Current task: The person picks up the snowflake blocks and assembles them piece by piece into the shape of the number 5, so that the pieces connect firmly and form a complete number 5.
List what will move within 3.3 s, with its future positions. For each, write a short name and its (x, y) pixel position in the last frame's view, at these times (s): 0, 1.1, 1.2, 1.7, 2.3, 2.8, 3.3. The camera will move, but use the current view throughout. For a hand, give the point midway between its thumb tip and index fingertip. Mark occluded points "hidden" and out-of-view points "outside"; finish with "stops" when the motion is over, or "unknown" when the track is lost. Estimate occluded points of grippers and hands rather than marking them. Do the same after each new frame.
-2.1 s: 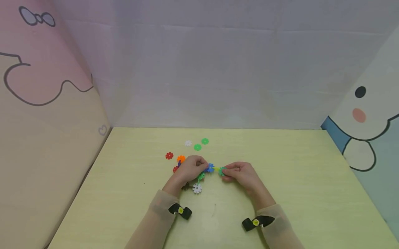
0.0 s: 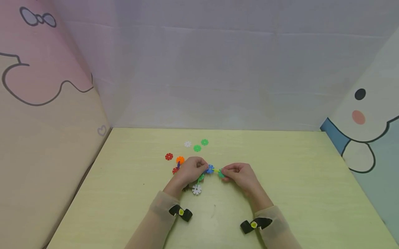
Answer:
multicolored snowflake block chain: (201, 178) (206, 181) (208, 181) (220, 178) (229, 167) (223, 164) (222, 164)
dark green snowflake block: (221, 174) (227, 189) (229, 190) (241, 192) (242, 187) (230, 185) (227, 186)
left hand: (208, 168) (214, 173) (214, 172) (198, 154) (167, 149) (167, 157) (168, 157)
right hand: (221, 171) (226, 186) (228, 187) (241, 189) (243, 186) (231, 183) (228, 186)

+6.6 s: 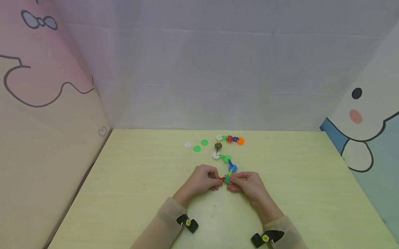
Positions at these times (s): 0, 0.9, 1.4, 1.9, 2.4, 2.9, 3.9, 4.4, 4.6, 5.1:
light green snowflake block: (197, 149) (197, 149) (197, 149) (197, 149) (197, 149) (197, 150) (210, 175) (219, 178) (222, 182) (222, 182)
left hand: (220, 184) (221, 183) (222, 183) (206, 165) (194, 148) (197, 150) (208, 174) (216, 177) (218, 180) (219, 181)

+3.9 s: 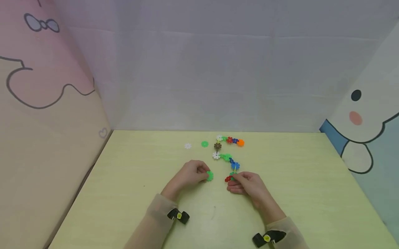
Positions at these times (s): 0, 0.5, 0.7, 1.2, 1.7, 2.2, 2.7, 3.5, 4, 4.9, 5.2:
light green snowflake block: (209, 176) (218, 179) (221, 183) (222, 183) (223, 183) (224, 183) (225, 183) (225, 183) (226, 184) stops
left hand: (208, 175) (216, 178) (218, 181) (219, 182) (220, 182) (221, 181) (222, 181) (222, 182) (223, 182) (225, 182) (219, 178)

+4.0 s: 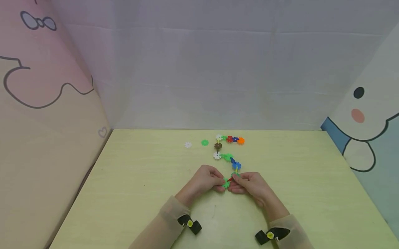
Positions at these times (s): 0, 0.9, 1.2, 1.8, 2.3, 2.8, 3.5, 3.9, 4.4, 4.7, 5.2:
light green snowflake block: (204, 142) (204, 142) (204, 142) (204, 142) (204, 142) (205, 143) (204, 152) (212, 163) (221, 174) (221, 175) (223, 182)
left hand: (224, 182) (225, 182) (220, 177) (201, 153) (201, 142) (204, 143) (202, 151) (209, 164) (218, 174) (218, 176) (218, 182)

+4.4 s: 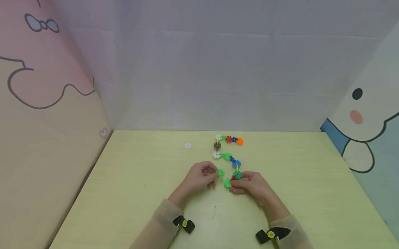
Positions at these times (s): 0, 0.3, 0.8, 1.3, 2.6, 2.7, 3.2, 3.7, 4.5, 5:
light green snowflake block: (220, 174) (220, 175) (222, 182) stops
left hand: (217, 175) (217, 176) (217, 183) (218, 184) (222, 183) (222, 183) (221, 182) (203, 165) (187, 145) (191, 151)

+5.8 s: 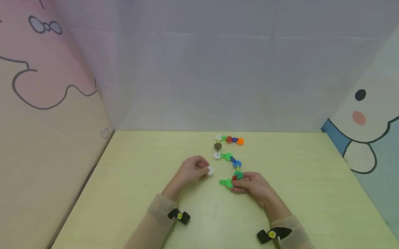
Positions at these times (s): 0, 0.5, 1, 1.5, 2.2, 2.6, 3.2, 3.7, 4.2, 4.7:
multicolored snowflake block chain: (228, 157) (228, 156) (229, 156) (228, 156) (229, 156) (228, 157) (229, 157) (229, 157) (224, 158) (218, 166)
dark green snowflake block: (239, 175) (239, 174) (239, 174) (239, 174) (239, 175) (239, 175) (239, 175) (239, 175) (237, 175) (230, 186)
red snowflake block: (234, 178) (234, 178) (234, 178) (235, 178) (235, 178) (235, 178) (235, 178) (235, 178) (233, 180) (225, 190)
light green snowflake block: (229, 183) (229, 183) (229, 183) (230, 183) (230, 183) (230, 183) (229, 184) (229, 184) (228, 184) (220, 196)
light green snowflake block: (223, 183) (223, 182) (224, 182) (224, 182) (224, 183) (225, 182) (224, 183) (223, 182) (223, 184) (214, 195)
white snowflake block: (210, 171) (214, 178) (216, 180) (217, 181) (217, 182) (218, 182) (217, 183) (217, 183) (217, 184) (207, 196)
left hand: (207, 168) (214, 175) (213, 179) (215, 181) (215, 180) (216, 181) (215, 179) (212, 155) (208, 160) (203, 166)
right hand: (232, 181) (232, 181) (232, 181) (233, 181) (233, 181) (233, 181) (233, 181) (233, 181) (233, 181) (225, 191)

